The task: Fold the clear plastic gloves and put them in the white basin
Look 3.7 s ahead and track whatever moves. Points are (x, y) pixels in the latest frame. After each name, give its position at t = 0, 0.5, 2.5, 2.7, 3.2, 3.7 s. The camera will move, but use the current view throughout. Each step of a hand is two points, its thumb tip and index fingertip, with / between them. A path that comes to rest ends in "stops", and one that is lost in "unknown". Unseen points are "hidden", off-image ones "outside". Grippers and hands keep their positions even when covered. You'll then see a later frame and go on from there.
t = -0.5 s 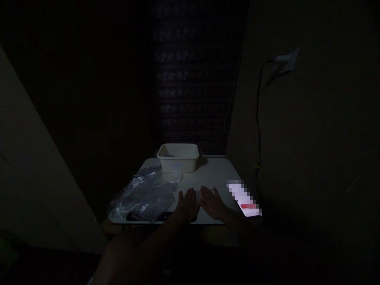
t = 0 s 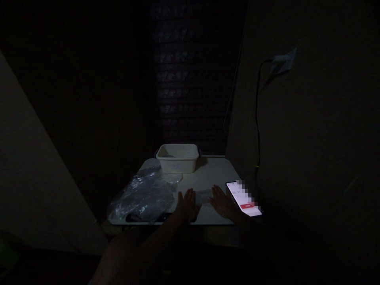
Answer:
clear plastic glove: (202, 196) (203, 196) (211, 199) (209, 198) (204, 194) (207, 191)
right hand: (210, 199)/(211, 190) (215, 192)/(210, 187) unknown

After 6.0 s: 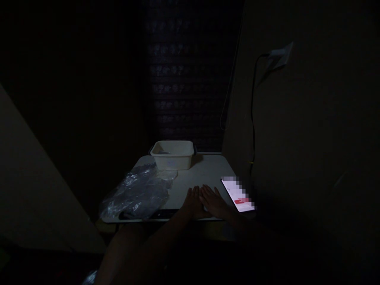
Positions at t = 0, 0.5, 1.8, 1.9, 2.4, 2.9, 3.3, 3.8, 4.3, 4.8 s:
clear plastic glove: hidden hidden (199, 195) (199, 195) (194, 184) (192, 196) (194, 197) (198, 202) hidden hidden
left hand: (212, 216)/(205, 190) (212, 213)/(205, 192) (198, 201)/(193, 188) (194, 199)/(189, 189) (187, 187)/(181, 180) (182, 189)/(177, 182) (187, 201)/(185, 195) (200, 207)/(195, 192) (196, 205)/(190, 190) (200, 211)/(194, 192)
right hand: (202, 201)/(198, 191) (202, 200)/(199, 191) (207, 188)/(204, 188) (206, 190)/(204, 191) (202, 179)/(196, 175) (202, 200)/(198, 197) (204, 199)/(197, 196) (203, 201)/(193, 191) (196, 201)/(190, 190) (191, 201)/(189, 191)

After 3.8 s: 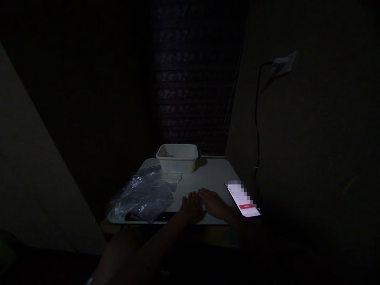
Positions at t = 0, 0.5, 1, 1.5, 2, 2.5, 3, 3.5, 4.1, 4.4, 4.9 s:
clear plastic glove: (202, 206) hidden hidden hidden hidden hidden hidden (197, 199) (196, 190) (199, 187) (193, 176)
right hand: (207, 204)/(197, 195) (200, 204)/(194, 193) (195, 205)/(193, 194) unknown

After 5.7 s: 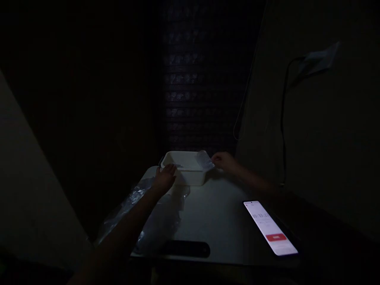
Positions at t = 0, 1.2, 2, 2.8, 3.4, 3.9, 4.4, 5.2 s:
clear plastic glove: (204, 161) hidden (191, 179) (194, 180) (194, 181) (193, 178) (194, 175) hidden
left hand: (174, 176)/(177, 168) (170, 192)/(173, 191) (171, 192)/(173, 191) (171, 192)/(173, 191) (170, 192)/(172, 190) (170, 187)/(174, 185) (169, 183)/(174, 181) (169, 175)/(172, 170)

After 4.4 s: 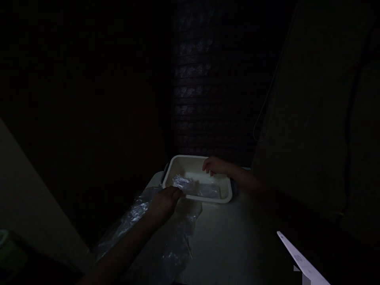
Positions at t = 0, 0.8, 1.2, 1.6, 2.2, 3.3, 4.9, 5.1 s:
clear plastic glove: hidden hidden (170, 242) (164, 243) (197, 243) (238, 253) (234, 262) (232, 267)
left hand: (177, 199)/(183, 196) (177, 188)/(181, 182) (165, 246)/(164, 230) (161, 218)/(163, 225) (196, 221)/(198, 206) unknown

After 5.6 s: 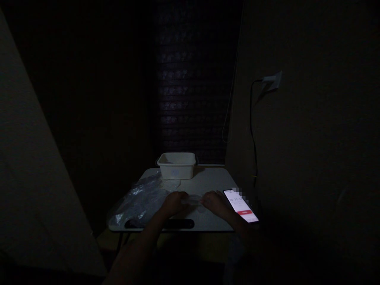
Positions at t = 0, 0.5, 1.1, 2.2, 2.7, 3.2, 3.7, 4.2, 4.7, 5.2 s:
clear plastic glove: (194, 203) (195, 190) (202, 178) (199, 201) (198, 200) (199, 201) (197, 201) stops
left hand: (187, 205)/(188, 200) (182, 186)/(182, 187) (189, 178)/(191, 178) (206, 227)/(208, 220) (213, 225)/(212, 225) (213, 224)/(212, 227) (215, 225)/(211, 228) (217, 228)/(214, 231) (218, 241)/(218, 221) (215, 231)/(217, 226)
right hand: (202, 202)/(201, 203) (207, 186)/(207, 188) (216, 180)/(212, 178) (218, 197)/(211, 193) (218, 196)/(212, 193) (219, 195)/(213, 191) (214, 193)/(209, 189) (208, 190)/(204, 187) (212, 189)/(210, 191) (215, 200)/(216, 193)

